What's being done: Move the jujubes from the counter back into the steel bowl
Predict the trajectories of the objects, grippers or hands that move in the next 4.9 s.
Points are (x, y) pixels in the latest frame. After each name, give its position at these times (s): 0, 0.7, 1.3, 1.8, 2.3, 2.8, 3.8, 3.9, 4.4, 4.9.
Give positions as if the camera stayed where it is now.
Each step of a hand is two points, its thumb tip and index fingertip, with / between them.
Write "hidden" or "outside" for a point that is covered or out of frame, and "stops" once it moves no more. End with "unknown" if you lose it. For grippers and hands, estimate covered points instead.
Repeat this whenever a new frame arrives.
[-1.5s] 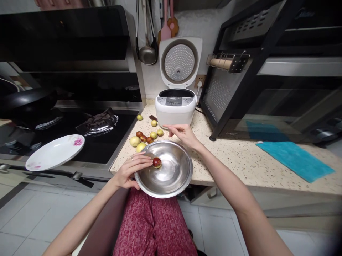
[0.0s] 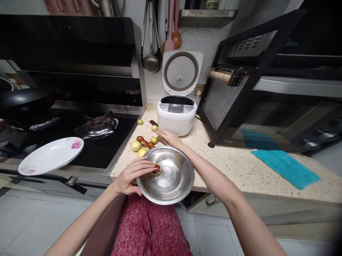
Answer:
steel bowl: (165, 175) (165, 175) (166, 175) (166, 175) (174, 189) (176, 191) (175, 185) stops
small yellow jujube: (160, 138) (162, 142) (163, 164) (167, 172) stops
round yellow jujube: hidden hidden hidden hidden (160, 153) (160, 152) (176, 163) (178, 166) (180, 170) (179, 171)
left hand: (143, 195)/(155, 170) (141, 199)/(155, 170) (141, 198)/(155, 171) (142, 193)/(153, 177) (155, 204)/(155, 202) (157, 218)/(161, 201) (158, 206)/(165, 191) (158, 208)/(165, 190) (159, 211)/(167, 190) (160, 212)/(168, 189)
right hand: (160, 138)/(153, 131) (162, 148)/(157, 140) (165, 169)/(155, 168) (173, 133)/(168, 131) (164, 140)/(162, 138) (161, 155)/(157, 151) (178, 173)/(172, 164) (180, 175)/(174, 167) (183, 177)/(178, 169) (180, 176)/(176, 171)

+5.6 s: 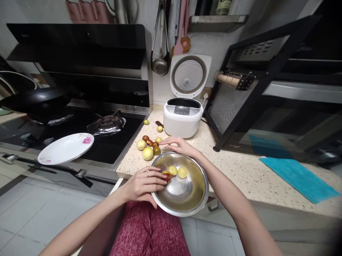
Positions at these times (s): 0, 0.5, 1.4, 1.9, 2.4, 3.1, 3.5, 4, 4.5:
steel bowl: (178, 183) (170, 185) (170, 187) (170, 187) (170, 179) (170, 177) stops
green-brown mottled jujube: (157, 150) (156, 151) (156, 151) (166, 140) (166, 165) (169, 173) (171, 175) stops
left hand: (161, 207)/(166, 190) (144, 220)/(155, 187) (147, 222)/(151, 191) (146, 220)/(152, 189) (153, 204)/(154, 184) (154, 199)/(155, 182) stops
right hand: (164, 148)/(159, 146) (157, 151)/(151, 149) (156, 152)/(152, 151) (165, 145)/(162, 138) (169, 170)/(161, 165) (172, 179)/(164, 177) (163, 165)/(159, 155) (173, 132)/(184, 123) (171, 134)/(181, 123)

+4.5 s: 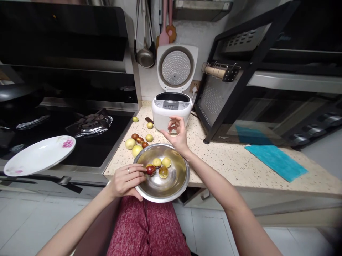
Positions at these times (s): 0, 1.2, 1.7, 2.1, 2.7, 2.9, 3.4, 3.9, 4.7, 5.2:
yellow-green jujube: (149, 138) (151, 136) (153, 170) (155, 177) stops
pale yellow jujube: (150, 125) (150, 125) (150, 125) (150, 125) (150, 125) (150, 125) hidden hidden (158, 155) (160, 163)
left hand: (146, 197)/(147, 180) (145, 192)/(149, 175) (143, 191)/(147, 176) (143, 193)/(147, 178) (145, 190)/(147, 178) (146, 190)/(148, 178) (146, 192)/(149, 179) (146, 192)/(147, 180) (142, 191)/(148, 174) (140, 190)/(149, 171)
right hand: (160, 130)/(170, 119) (150, 141)/(148, 135) (155, 178)/(147, 172) (156, 182)/(150, 181) (152, 167)/(147, 170) (155, 140)/(151, 141) (150, 129)/(144, 127) (149, 129)/(146, 130) (160, 161)/(153, 153) (163, 167)/(155, 160)

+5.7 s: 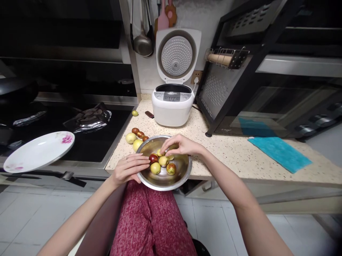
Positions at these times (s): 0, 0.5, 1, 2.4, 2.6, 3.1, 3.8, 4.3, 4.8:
green oval jujube: (135, 113) (135, 113) (135, 113) (158, 140) (154, 142) (153, 149) stops
left hand: (141, 184)/(151, 165) (125, 135)/(126, 126) (133, 113)/(135, 108) (157, 144)/(162, 138) (155, 148)/(160, 141) (154, 144)/(157, 142) (133, 129)/(139, 130) (130, 133)/(140, 131) (132, 129)/(137, 126)
right hand: (165, 158)/(161, 155) (164, 152)/(161, 151) (164, 154)/(161, 153) (163, 146)/(162, 147) stops

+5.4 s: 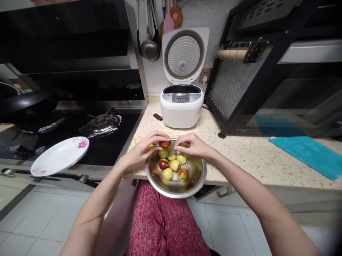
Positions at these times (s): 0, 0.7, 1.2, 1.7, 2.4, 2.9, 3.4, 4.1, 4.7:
round red-brown jujube: (165, 144) (174, 175) (177, 181) stops
left hand: (161, 147)/(171, 141) (170, 175)/(184, 177) (153, 136)/(158, 135) (153, 137)/(158, 137) (156, 140)/(161, 141) (158, 147)/(162, 144) (156, 146)/(159, 141) (154, 141)/(154, 135) (157, 143)/(158, 136)

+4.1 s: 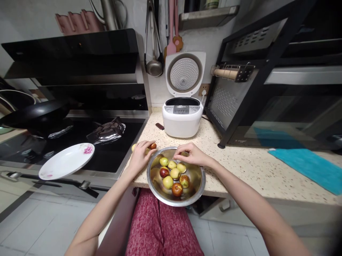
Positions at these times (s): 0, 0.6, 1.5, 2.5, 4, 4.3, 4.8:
red-brown jujube: (153, 146) (155, 147) (164, 171) (168, 172) stops
left hand: (156, 149)/(156, 143) (158, 151)/(159, 144) (166, 177)/(173, 165) (138, 147)/(143, 141) (148, 152)/(151, 145) (149, 150)/(149, 145) (152, 148)/(151, 145)

